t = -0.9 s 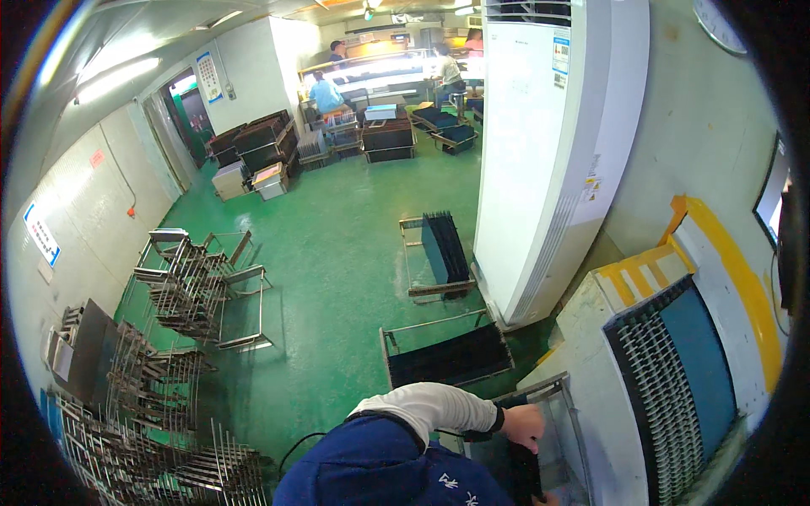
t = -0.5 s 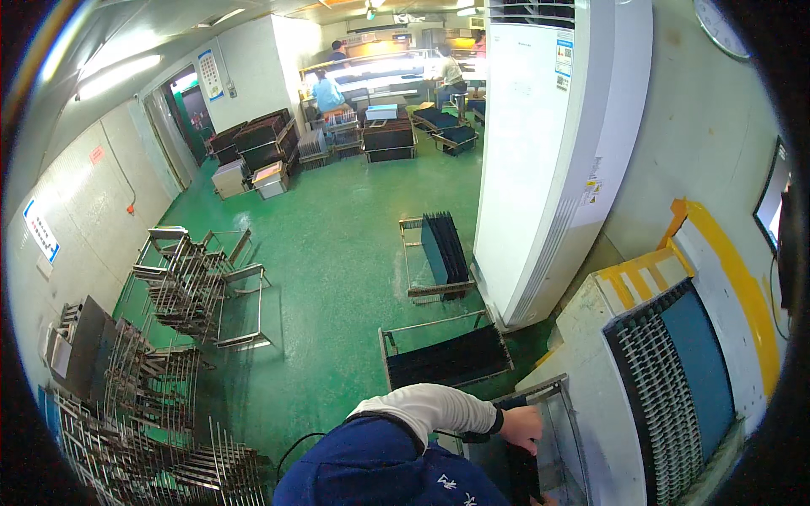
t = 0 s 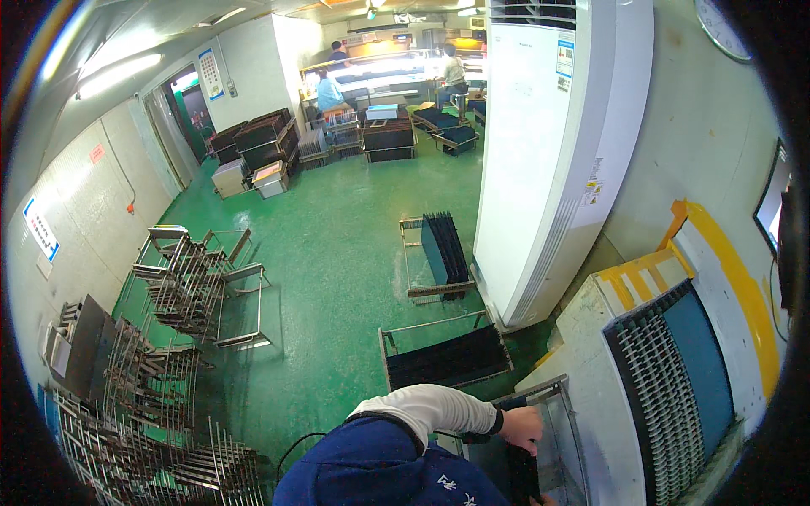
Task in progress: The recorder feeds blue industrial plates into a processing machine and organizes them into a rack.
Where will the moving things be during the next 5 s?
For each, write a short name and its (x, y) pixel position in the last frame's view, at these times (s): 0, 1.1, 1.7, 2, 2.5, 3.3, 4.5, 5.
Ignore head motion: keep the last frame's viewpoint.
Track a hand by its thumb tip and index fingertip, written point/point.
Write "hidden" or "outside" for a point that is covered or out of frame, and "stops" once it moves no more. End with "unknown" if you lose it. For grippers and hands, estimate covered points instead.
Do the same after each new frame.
blue rectangular plate: (532, 474) (532, 475) (532, 475) (531, 475) (532, 476) (532, 475) (550, 477) (697, 444)
left hand: (531, 455)/(528, 439) (531, 454)/(528, 438) (531, 455)/(528, 438) (531, 455)/(528, 439) (532, 455)/(529, 439) (531, 455)/(529, 439) (544, 436)/(548, 431) (687, 381)/(688, 377)
right hand: (527, 498)/(533, 494) (527, 497)/(533, 497) (527, 498)/(535, 494) (529, 498)/(535, 493) (527, 498)/(536, 494) (529, 498)/(539, 495) (548, 505)/(558, 502) unknown

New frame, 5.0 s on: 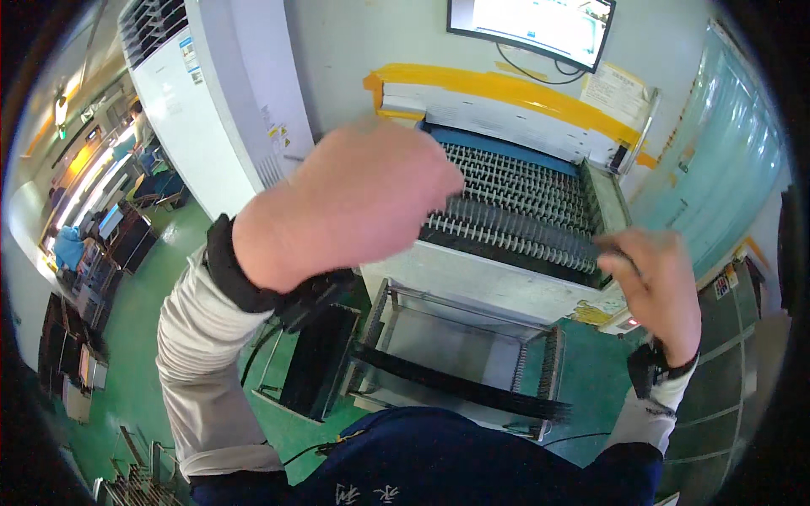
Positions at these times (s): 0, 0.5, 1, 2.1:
blue rectangular plate: (519, 229) (500, 206) (504, 207) (499, 192)
left hand: (428, 202)/(429, 196) (421, 236)/(443, 222) (425, 265)/(438, 237) (399, 365)/(400, 352)
right hand: (604, 264)/(606, 247) (519, 252)/(511, 236) (487, 272)/(498, 243) (485, 241)/(495, 218)

